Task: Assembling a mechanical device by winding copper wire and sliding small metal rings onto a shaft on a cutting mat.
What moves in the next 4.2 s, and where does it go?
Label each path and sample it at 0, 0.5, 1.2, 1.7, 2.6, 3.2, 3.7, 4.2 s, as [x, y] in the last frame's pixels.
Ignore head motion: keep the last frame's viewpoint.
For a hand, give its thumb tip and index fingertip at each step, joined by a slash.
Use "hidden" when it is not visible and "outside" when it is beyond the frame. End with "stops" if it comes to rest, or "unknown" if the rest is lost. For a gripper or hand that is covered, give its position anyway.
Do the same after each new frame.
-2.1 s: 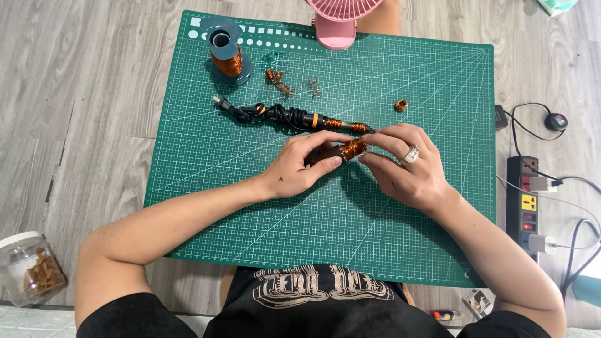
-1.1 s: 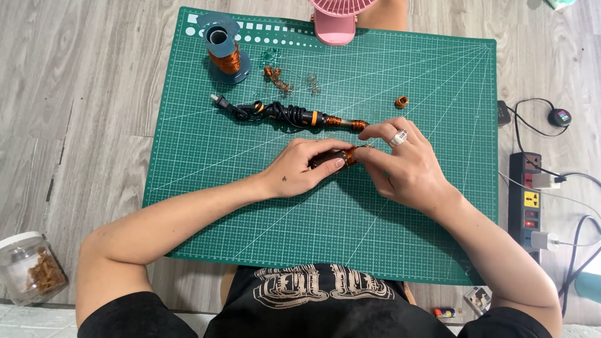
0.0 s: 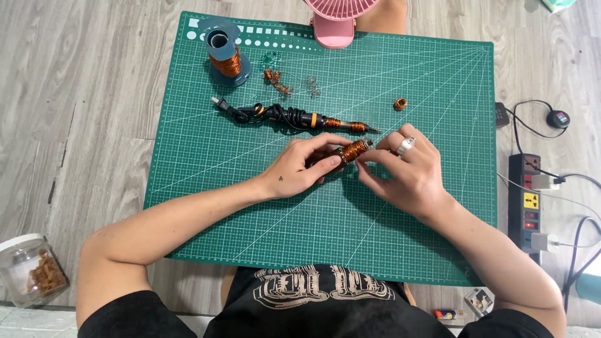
brown-handled tool with copper coil: [342, 157] [341, 162] [342, 162] [341, 158] [348, 184] [344, 177] stops
left hand: [337, 158]/[352, 143] [341, 167]/[355, 144] [345, 172]/[356, 145] [334, 158]/[352, 140] [357, 205]/[346, 166] [346, 166]/[353, 160] [345, 168]/[350, 160] [340, 164]/[344, 162]
right hand: [361, 153]/[365, 158] [363, 157]/[362, 159] [359, 159]/[358, 164] [366, 156]/[367, 158] [363, 164]/[369, 170] [375, 146]/[384, 149] [347, 188]/[345, 155] [344, 182]/[349, 152]

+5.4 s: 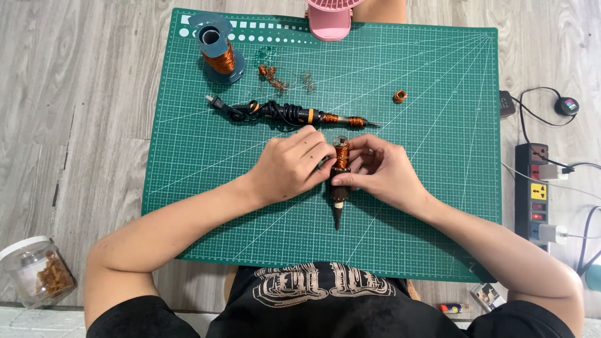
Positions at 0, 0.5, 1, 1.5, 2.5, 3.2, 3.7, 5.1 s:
left hand: [336, 153]/[323, 156] [330, 161]/[323, 166] [332, 163]/[328, 168] [332, 161]/[330, 161] [339, 163]/[344, 151] [346, 179]/[343, 162] [349, 183]/[347, 169] [343, 175]/[352, 165]
right hand: [336, 183]/[344, 153] [336, 184]/[344, 153] [331, 183]/[344, 155] [333, 183]/[345, 155] [338, 181]/[344, 141] [353, 170]/[358, 171] stops

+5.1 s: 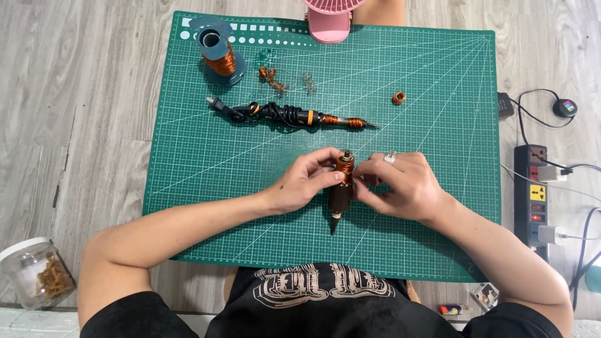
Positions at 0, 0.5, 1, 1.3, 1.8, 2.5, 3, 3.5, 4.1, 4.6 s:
left hand: [342, 177]/[351, 167] [345, 184]/[348, 169] [347, 193]/[343, 173] [350, 190]/[346, 172] [348, 185]/[346, 170] stops
right hand: [354, 176]/[355, 174] [351, 179]/[358, 179] [355, 172]/[356, 178] [357, 171]/[358, 174] [356, 177]/[357, 179] [359, 174]/[362, 179] [358, 174]/[361, 180] [358, 183]/[360, 187] [360, 186]/[357, 189] [356, 188]/[357, 192]

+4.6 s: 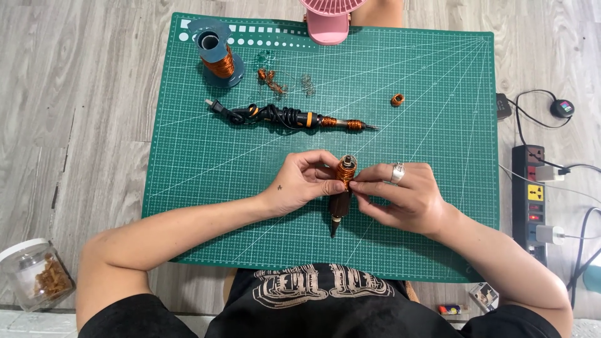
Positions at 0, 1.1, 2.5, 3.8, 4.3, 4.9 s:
left hand: [345, 186]/[344, 171] [341, 181]/[348, 167] [350, 198]/[346, 178] [348, 191]/[347, 172] [343, 187]/[347, 172] [348, 195]/[349, 173]
right hand: [357, 188]/[357, 192] [362, 186]/[354, 184] [360, 187]/[359, 189] [357, 183]/[359, 180] [355, 183]/[360, 184] [359, 176]/[355, 184]

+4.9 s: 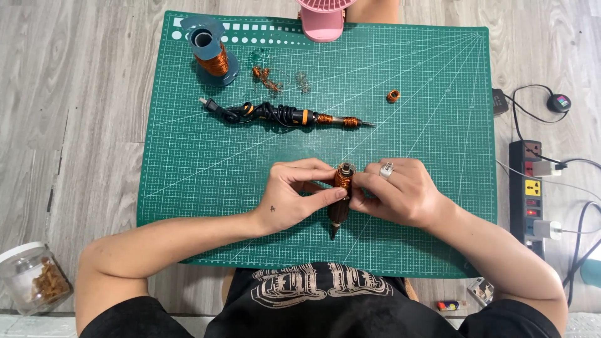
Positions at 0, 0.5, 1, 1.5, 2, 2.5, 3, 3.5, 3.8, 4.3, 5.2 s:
left hand: [345, 193]/[345, 171] [341, 189]/[344, 172] [339, 192]/[342, 172] [338, 185]/[339, 166] [340, 192]/[341, 172] [341, 192]/[344, 174] [352, 207]/[347, 168] [351, 198]/[345, 160] [351, 200]/[343, 158] [350, 197]/[342, 154] [349, 193]/[344, 153]
right hand: [356, 174]/[351, 182] [361, 178]/[363, 184] [355, 180]/[360, 186] [354, 179]/[357, 184] [357, 183]/[361, 189] [358, 188]/[362, 190] [380, 198]/[385, 209] [394, 200]/[392, 198] [388, 204]/[384, 197] [384, 211]/[378, 201] [379, 200]/[374, 196]

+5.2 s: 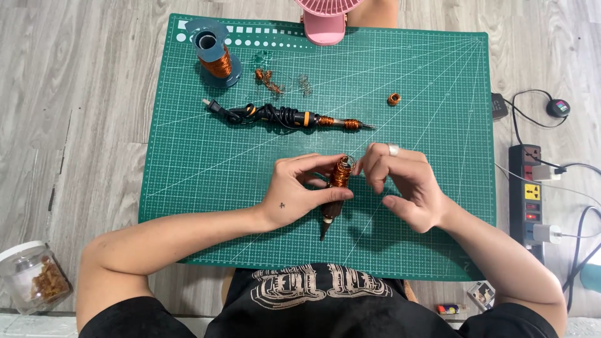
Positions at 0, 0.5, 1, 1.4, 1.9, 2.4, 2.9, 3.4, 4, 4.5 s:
brown-handled tool with copper coil: [335, 193] [337, 194] [337, 193] [338, 193] [335, 190] [328, 178] [337, 195] [335, 183] [333, 172] [311, 140]
left hand: [350, 194]/[345, 154] [345, 188]/[346, 156] [349, 193]/[344, 156] [349, 189]/[345, 154] [347, 184]/[342, 153] [340, 174]/[337, 141] [343, 203]/[361, 177] [346, 195]/[371, 190] [338, 181]/[347, 148] [322, 143]/[334, 126]
right hand: [380, 200]/[375, 196] [352, 179]/[357, 178] [350, 174]/[356, 174] [352, 172]/[357, 173] [362, 169]/[357, 161] [358, 170]/[356, 170] [362, 164]/[358, 163] [361, 152]/[356, 147] [370, 151]/[369, 146] [371, 156]/[368, 154]

